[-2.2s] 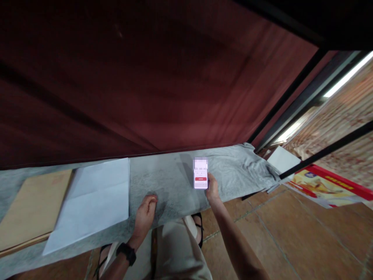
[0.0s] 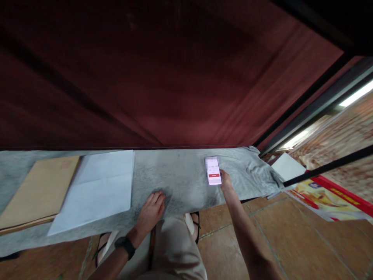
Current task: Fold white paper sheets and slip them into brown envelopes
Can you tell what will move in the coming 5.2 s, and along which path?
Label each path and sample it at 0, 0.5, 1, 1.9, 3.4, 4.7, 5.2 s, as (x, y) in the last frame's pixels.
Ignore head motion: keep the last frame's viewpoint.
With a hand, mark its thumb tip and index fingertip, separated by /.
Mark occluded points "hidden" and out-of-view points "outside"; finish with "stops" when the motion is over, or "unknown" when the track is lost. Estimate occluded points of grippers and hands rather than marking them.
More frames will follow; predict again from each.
white paper sheet: (98, 188) (98, 188) (98, 188) (95, 190) (153, 179) (154, 185) (160, 183)
left hand: (162, 202)/(167, 199) (163, 205)/(167, 205) (164, 210)/(167, 208) (113, 219)/(106, 206) (144, 219)/(147, 203) (145, 191)/(149, 185) (149, 183)/(147, 173)
right hand: (218, 168)/(217, 172) (220, 169)/(221, 171) (221, 171)/(220, 172) (133, 193)/(132, 191) (176, 184)/(179, 187) (186, 191)/(187, 184) (184, 196)/(186, 188)

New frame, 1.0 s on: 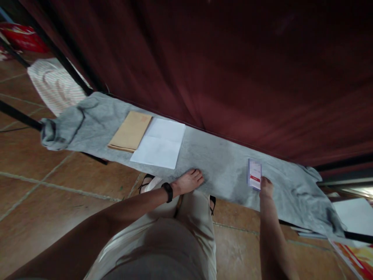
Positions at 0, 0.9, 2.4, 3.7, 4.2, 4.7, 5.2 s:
white paper sheet: (160, 142) (159, 143) (200, 153) (201, 158) stops
left hand: (198, 182)/(200, 181) (164, 168)/(162, 157) (184, 180)/(189, 169) (193, 160)/(196, 156) (192, 155)/(192, 146) (193, 160)/(197, 151) (200, 169)/(199, 158)
right hand: (262, 175)/(260, 176) (180, 157)/(179, 155) (215, 166)/(215, 170) (222, 176)/(224, 171) (218, 180)/(220, 174) (218, 176)/(218, 170) (208, 162)/(210, 154)

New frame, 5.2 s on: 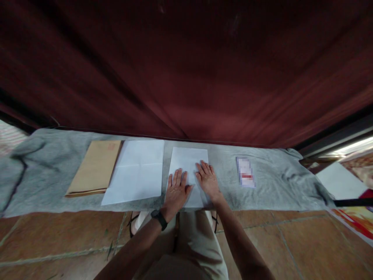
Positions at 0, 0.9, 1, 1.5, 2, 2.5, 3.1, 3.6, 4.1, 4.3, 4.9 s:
white paper sheet: (189, 175) (189, 176) (190, 176) (189, 175) (190, 173) (190, 172) (190, 170) (190, 169) stops
left hand: (190, 186)/(186, 173) (188, 206)/(191, 192) (186, 206)/(191, 193) (174, 200)/(181, 197) (172, 194)/(174, 193) (172, 185)/(169, 190) (173, 180)/(170, 183) (173, 178)/(170, 181) (173, 176)/(170, 178) (174, 174)/(170, 180) (172, 174)/(169, 176)
right hand: (197, 175)/(196, 165) (201, 186)/(200, 176) (200, 193)/(199, 182) (208, 201)/(201, 198) (209, 196)/(205, 194) (210, 186)/(209, 190) (207, 181)/(208, 183) (208, 178)/(209, 183) (207, 177)/(209, 182) (207, 176)/(209, 182) (207, 173)/(208, 178)

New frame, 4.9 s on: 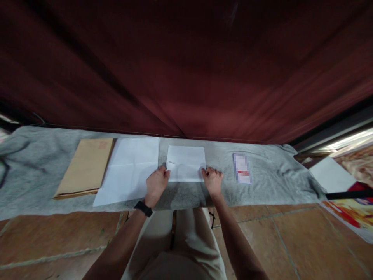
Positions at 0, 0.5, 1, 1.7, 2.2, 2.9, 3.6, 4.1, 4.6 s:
left hand: (168, 172)/(165, 174) (168, 168)/(165, 170) (169, 162)/(165, 164) (170, 157)/(166, 159) (170, 154)/(166, 155) (171, 152)/(166, 152) (181, 169)/(183, 159) (187, 163)/(184, 153) (182, 160)/(175, 151)
right hand: (203, 170)/(205, 175) (204, 167)/(205, 171) (203, 162)/(205, 165) (204, 156)/(206, 160) (191, 168)/(191, 158) (189, 171)/(188, 163) (183, 159)/(184, 153) (194, 161)/(196, 153) (194, 161)/(196, 152)

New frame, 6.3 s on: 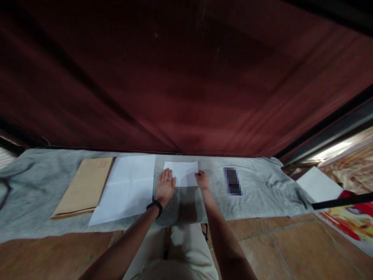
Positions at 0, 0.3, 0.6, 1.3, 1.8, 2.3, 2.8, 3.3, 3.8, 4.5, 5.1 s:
white paper sheet: (181, 174) (183, 180) (183, 188) (183, 187) (184, 188) stops
left hand: (174, 180)/(171, 171) (174, 189)/(172, 179) (181, 197)/(180, 185) (182, 191)/(181, 180) (180, 186)/(181, 177) (175, 189)/(171, 179) (174, 190)/(170, 180) (173, 190)/(170, 180) (171, 192)/(170, 182) (168, 193)/(168, 193) (170, 196)/(167, 195)
right hand: (198, 174)/(196, 174) (199, 181)/(198, 184) (201, 189)/(199, 190) (187, 190)/(187, 181) (184, 187)/(184, 178) (191, 188)/(194, 178) (183, 188)/(185, 179) (193, 192)/(198, 181) (185, 195)/(186, 184) (184, 195)/(186, 184) (188, 205)/(190, 191)

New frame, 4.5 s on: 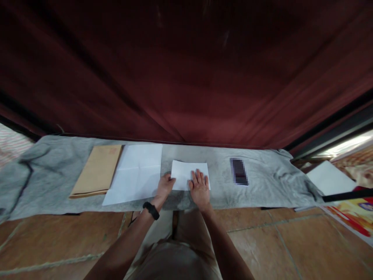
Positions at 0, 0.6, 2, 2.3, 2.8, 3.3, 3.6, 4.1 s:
left hand: (175, 180)/(175, 179) (177, 182)/(174, 181) (180, 186)/(177, 188) (182, 183)/(182, 179) (189, 189)/(187, 177) (192, 191)/(195, 181) (187, 189)/(188, 178) (187, 189)/(189, 178)
right hand: (190, 182)/(192, 172) (195, 191)/(196, 178) (190, 189)/(190, 179) (190, 193)/(191, 182) (199, 197)/(200, 185) (196, 195)/(196, 185) (202, 196)/(202, 186) (205, 196)/(204, 187)

